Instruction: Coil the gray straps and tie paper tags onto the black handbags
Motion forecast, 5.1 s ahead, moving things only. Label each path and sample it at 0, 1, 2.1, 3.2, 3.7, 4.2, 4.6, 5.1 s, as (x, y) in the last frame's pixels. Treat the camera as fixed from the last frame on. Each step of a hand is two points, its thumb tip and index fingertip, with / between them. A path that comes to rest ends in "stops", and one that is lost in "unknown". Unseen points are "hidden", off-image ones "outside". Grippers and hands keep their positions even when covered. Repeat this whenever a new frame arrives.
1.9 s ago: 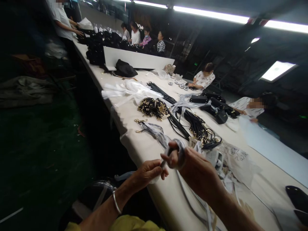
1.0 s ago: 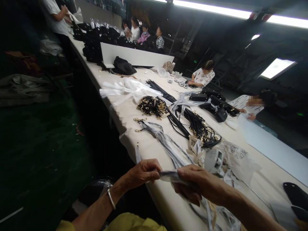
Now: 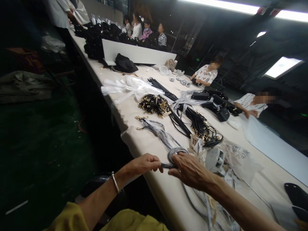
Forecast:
gray plastic-sleeved strap: (175, 156) (213, 202) (202, 150) (194, 142) (195, 147) (182, 150) (166, 151) (165, 150)
left hand: (164, 167)/(163, 174) (192, 187)/(190, 185) (193, 141)/(191, 148) (188, 140)/(182, 141) (193, 144)/(186, 144) (175, 153)/(173, 152) (163, 152)/(161, 155) (162, 150)/(163, 154)
right hand: (169, 169)/(175, 167) (209, 182)/(207, 211) (212, 147)/(208, 150) (200, 137)/(195, 141) (204, 144)/(195, 149) (190, 145)/(182, 145) (165, 154)/(166, 154) (166, 149)/(166, 149)

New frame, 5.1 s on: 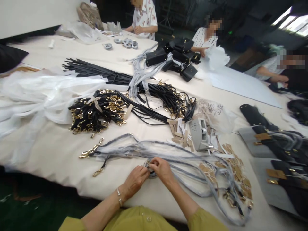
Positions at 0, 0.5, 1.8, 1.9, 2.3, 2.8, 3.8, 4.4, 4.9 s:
gray plastic-sleeved strap: (151, 168) (152, 167) (161, 153) (163, 156) (165, 157) (159, 153) (161, 160) (165, 156) (170, 153)
brown and white paper strip: hidden (176, 140) (167, 155) (158, 153) (163, 167) (155, 161) (158, 163) (160, 157) (165, 152)
left hand: (147, 175)/(150, 175) (144, 171)/(149, 174) (158, 161)/(153, 150) (160, 164)/(157, 152) (162, 166)/(161, 158) (153, 164)/(153, 167) (151, 170)/(161, 159) (162, 158)/(159, 157) (166, 149)/(163, 151)
right hand: (151, 165)/(150, 165) (176, 141)/(177, 143) (167, 154)/(168, 158) (164, 157)/(164, 159) (167, 167)/(162, 160) (159, 159)/(159, 166) (163, 162)/(158, 162) (168, 158)/(166, 160) (208, 141)/(207, 142)

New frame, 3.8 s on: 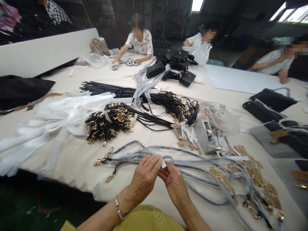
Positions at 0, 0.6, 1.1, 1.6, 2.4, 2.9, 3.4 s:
gray plastic-sleeved strap: (165, 161) (170, 158) (174, 155) (183, 153) (174, 150) (152, 103) (126, 46)
brown and white paper strip: (163, 164) (165, 159) (169, 154) (177, 150) (170, 151) hidden hidden
left hand: (156, 172)/(165, 161) (167, 160)/(164, 160) (170, 151)/(168, 153) (177, 150)/(175, 151) (173, 151)/(172, 151) unknown
right hand: (167, 162)/(163, 164) (172, 160)/(171, 163) (216, 142)/(215, 144) (216, 151)/(217, 154) (172, 152)/(176, 158) unknown

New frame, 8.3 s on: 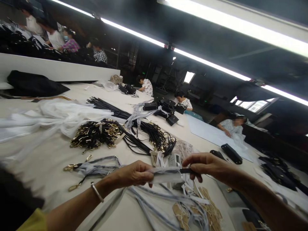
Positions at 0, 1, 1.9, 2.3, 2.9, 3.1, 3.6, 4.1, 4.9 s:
gray plastic-sleeved strap: (164, 175) (151, 169) (136, 184) (133, 151) (121, 172) (121, 148) (128, 131) (122, 160) (149, 131)
left hand: (155, 178)/(150, 189) (160, 187)/(159, 180) (128, 180)/(125, 178) (132, 163)/(136, 155) (107, 167)/(110, 166) (116, 165)/(123, 170) (118, 157)/(127, 167) (116, 161)/(117, 170) (132, 158)/(134, 162)
right hand: (188, 168)/(182, 169) (161, 151)/(157, 140) (144, 187)/(148, 206) (146, 129)/(137, 123) (126, 172)/(130, 191) (133, 138)/(119, 158) (125, 138)/(125, 139) (126, 151)/(120, 175) (158, 121)/(154, 119)

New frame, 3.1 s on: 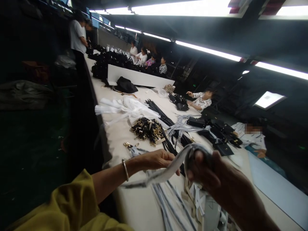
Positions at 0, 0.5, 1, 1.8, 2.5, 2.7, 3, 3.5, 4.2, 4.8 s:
gray plastic-sleeved strap: (190, 154) (193, 141) (179, 164) (203, 150) (193, 152) (204, 152) (211, 154) (211, 148) (181, 159) (186, 162)
left hand: (180, 165)/(179, 173) (185, 160)/(186, 174) (173, 161)/(169, 169) (178, 166)/(178, 172) (182, 157)/(183, 166) (177, 156)/(177, 164) (174, 156)/(174, 165) (176, 155)/(176, 167) (171, 159)/(169, 165) (168, 161)/(167, 166)
right hand: (214, 153)/(194, 163) (188, 146)/(185, 146) (188, 158)/(176, 176) (219, 145)/(213, 140) (186, 151)/(186, 150) (215, 152)/(211, 147) (225, 157)/(220, 151) (223, 145)/(218, 141) (173, 170)/(178, 170) (181, 173)/(180, 173)

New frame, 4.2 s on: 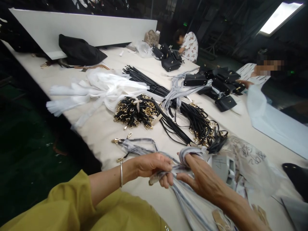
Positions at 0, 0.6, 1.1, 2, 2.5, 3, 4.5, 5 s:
gray plastic-sleeved strap: (189, 157) (197, 161) (191, 164) outside hidden hidden hidden hidden
left hand: (174, 169)/(172, 174) (171, 181)/(170, 180) (168, 170)/(163, 177) (180, 218)/(180, 211) unknown
right hand: (179, 172)/(185, 169) (191, 174)/(189, 174) (185, 179)/(184, 180) unknown

